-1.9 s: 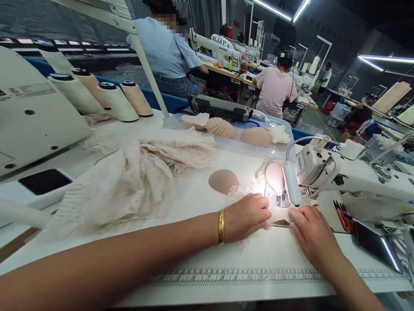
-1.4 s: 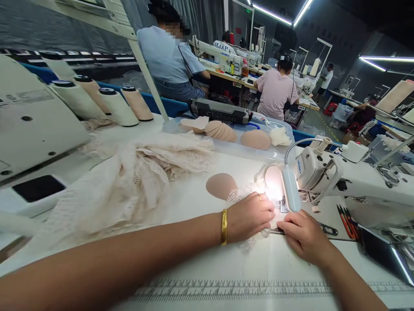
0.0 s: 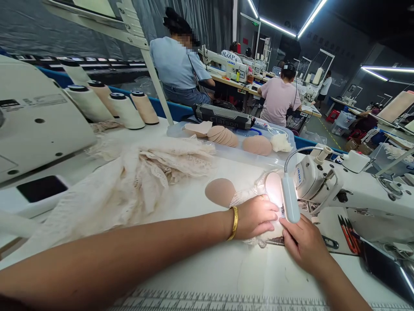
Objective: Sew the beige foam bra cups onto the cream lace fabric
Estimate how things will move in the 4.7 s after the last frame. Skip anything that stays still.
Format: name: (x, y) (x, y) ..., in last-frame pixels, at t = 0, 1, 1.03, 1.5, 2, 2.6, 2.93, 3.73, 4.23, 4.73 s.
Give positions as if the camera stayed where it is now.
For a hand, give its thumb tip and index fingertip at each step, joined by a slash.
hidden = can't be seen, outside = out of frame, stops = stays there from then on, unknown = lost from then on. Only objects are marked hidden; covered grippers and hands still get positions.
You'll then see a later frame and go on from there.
beige foam bra cup with cream lace: (267, 223) (268, 221) (268, 220) (253, 230) (249, 253) (260, 258) (261, 257) (261, 254) (270, 243) (273, 241)
right hand: (288, 230)/(279, 224) (291, 226)/(282, 219) (291, 226)/(282, 220) (274, 228)/(282, 207) (267, 276)/(292, 234) (272, 261)/(290, 223) (272, 262)/(291, 225) (271, 281)/(293, 227) (293, 225)/(280, 230) (297, 226)/(281, 222)

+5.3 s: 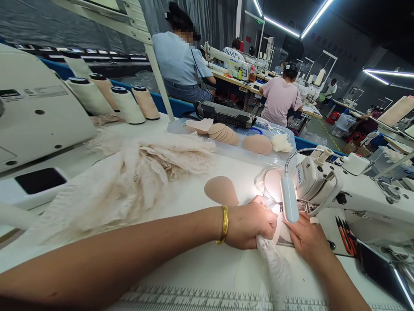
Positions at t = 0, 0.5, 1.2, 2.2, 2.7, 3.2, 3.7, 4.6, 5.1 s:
beige foam bra cup with cream lace: (272, 242) (273, 230) (275, 223) (274, 215) (274, 218) stops
left hand: (261, 243)/(258, 248) (259, 224)/(259, 232) (264, 214)/(261, 225) (273, 236)/(273, 222) (253, 234)/(257, 231) (260, 225)/(264, 225) (258, 214)/(264, 225) (271, 218)/(278, 221) (267, 217)/(269, 224)
right hand: (295, 226)/(281, 222) (292, 235)/(278, 235) (293, 232)/(280, 232) (294, 231)/(284, 217) (295, 224)/(286, 221) (297, 232)/(280, 222) (296, 226)/(282, 213) (301, 218)/(298, 213) (300, 218)/(297, 214)

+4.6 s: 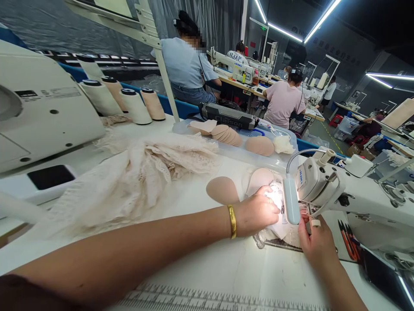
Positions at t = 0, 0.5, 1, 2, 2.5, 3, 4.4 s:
beige foam bra cup with cream lace: (277, 221) (278, 222) (275, 213) (274, 192) (259, 208) (255, 207) hidden
left hand: (272, 219)/(279, 222) (268, 219)/(270, 226) (267, 228)/(266, 234) (260, 187)/(269, 185) (270, 222)/(270, 226) (279, 223)/(276, 223) (199, 254)/(201, 266)
right hand: (303, 220)/(299, 215) (302, 220)/(299, 216) (294, 235)/(287, 238) (292, 227)/(283, 221) (291, 228)/(285, 228) (291, 228)/(284, 225) (259, 262)/(247, 264)

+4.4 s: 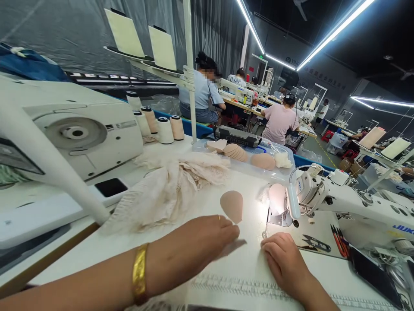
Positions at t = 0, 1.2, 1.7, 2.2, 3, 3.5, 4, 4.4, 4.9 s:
black thread snips: (316, 245) (316, 245) (316, 245) (316, 245) (316, 245) (315, 243) (314, 242) (314, 240) (305, 231)
left hand: (230, 241)/(230, 251) (311, 189)/(313, 193) (275, 248)/(281, 255) (286, 230)/(284, 234) (288, 256)/(300, 260) (282, 216)/(279, 223) (281, 238)/(276, 241) (284, 227)/(278, 230) (280, 215)/(277, 222)
right hand: (268, 254)/(260, 255) (285, 233)/(281, 239) (287, 234)/(282, 239) (309, 225)/(305, 227) (297, 243)/(293, 248) (292, 229)/(297, 238) unknown

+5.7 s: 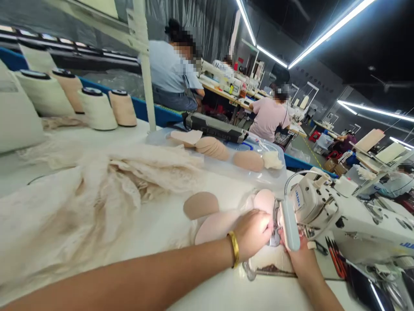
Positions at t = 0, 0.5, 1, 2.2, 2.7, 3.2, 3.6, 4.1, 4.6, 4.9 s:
beige foam bra cup with cream lace: (217, 228) (217, 228) (217, 228) (217, 228) (217, 228) (217, 228) (217, 228) (256, 253) (249, 240) (254, 237)
beige foam bra cup with lace edging: (263, 202) (263, 202) (263, 202) hidden (251, 217) (253, 213) (281, 222) stops
black thread snips: (320, 248) (320, 248) (320, 248) (320, 248) (320, 248) (320, 248) (320, 248) (320, 248) (320, 248) (313, 243)
right hand: (281, 235)/(281, 235) (281, 235)/(281, 234) (282, 237)/(281, 235) (294, 269)/(286, 273) (296, 272)/(289, 275) (293, 250)/(284, 251) (292, 248)/(285, 250) (292, 248)/(284, 249) (293, 248)/(284, 250) (310, 243)/(306, 240)

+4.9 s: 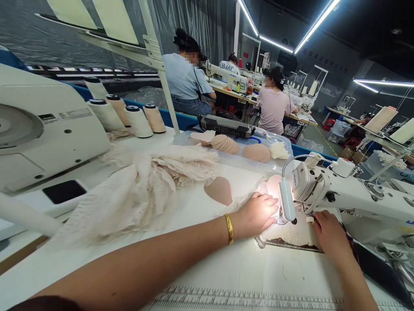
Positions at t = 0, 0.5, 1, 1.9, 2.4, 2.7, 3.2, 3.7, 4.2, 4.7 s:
beige foam bra cup with cream lace: (259, 212) (256, 232) (253, 237) hidden hidden hidden hidden hidden hidden hidden
beige foam bra cup with lace edging: (274, 186) (260, 203) (258, 205) hidden hidden hidden hidden hidden hidden hidden
black thread snips: (317, 220) (283, 233) (282, 226) (302, 246) (302, 246) (298, 241) (249, 266) (298, 255) (334, 263) (334, 263)
sheer cream lace piece: hidden hidden hidden (148, 171) (138, 132) (150, 195) (233, 270) (254, 243) (256, 260) (250, 258)
left hand: (275, 217)/(271, 218) (247, 246)/(252, 245) (246, 246)/(251, 247) (159, 171)/(161, 159) (115, 99)/(121, 102) (189, 156)/(200, 154) (250, 275)/(266, 233) (226, 218)/(237, 210) (244, 263)/(241, 262) (256, 224)/(255, 229)
right hand: (315, 221)/(312, 218) (284, 238)/(284, 237) (285, 228)/(285, 232) unknown

